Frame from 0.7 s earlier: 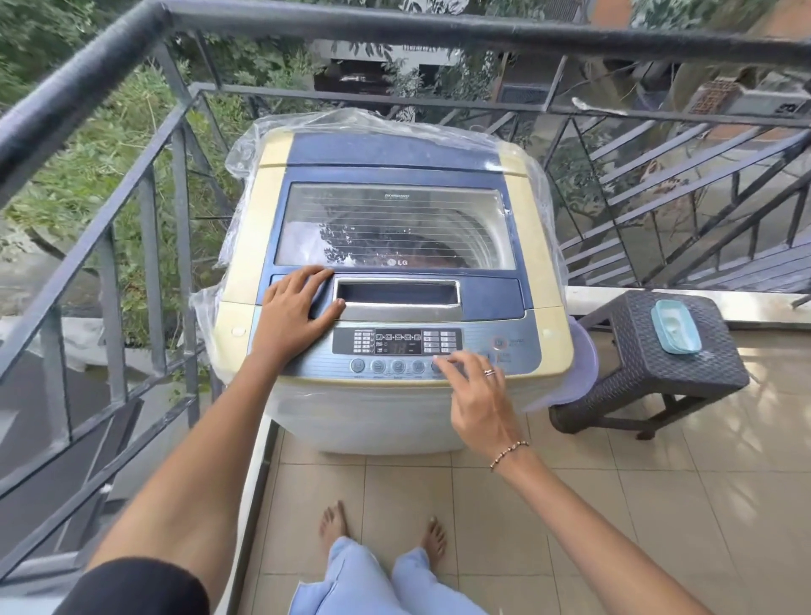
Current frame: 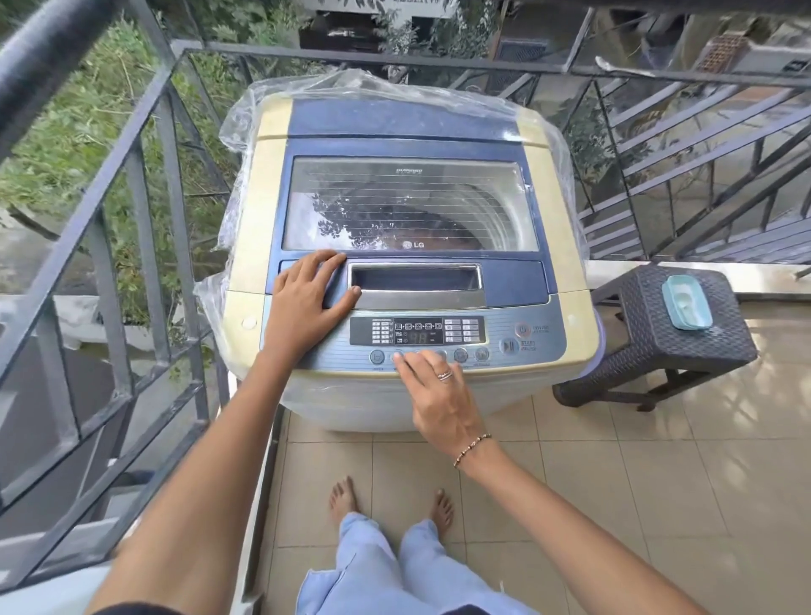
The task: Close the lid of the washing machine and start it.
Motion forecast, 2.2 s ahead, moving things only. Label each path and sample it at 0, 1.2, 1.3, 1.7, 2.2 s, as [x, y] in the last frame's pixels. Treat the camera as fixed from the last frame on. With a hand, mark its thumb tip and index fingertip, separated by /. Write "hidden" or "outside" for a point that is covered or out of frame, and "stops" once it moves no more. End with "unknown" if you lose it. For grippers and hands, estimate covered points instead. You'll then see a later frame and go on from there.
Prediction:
right hand: [423, 385]/[401, 356] [534, 380]/[516, 347] [534, 380]/[515, 347] [539, 378]/[519, 344] [536, 391]/[516, 347]

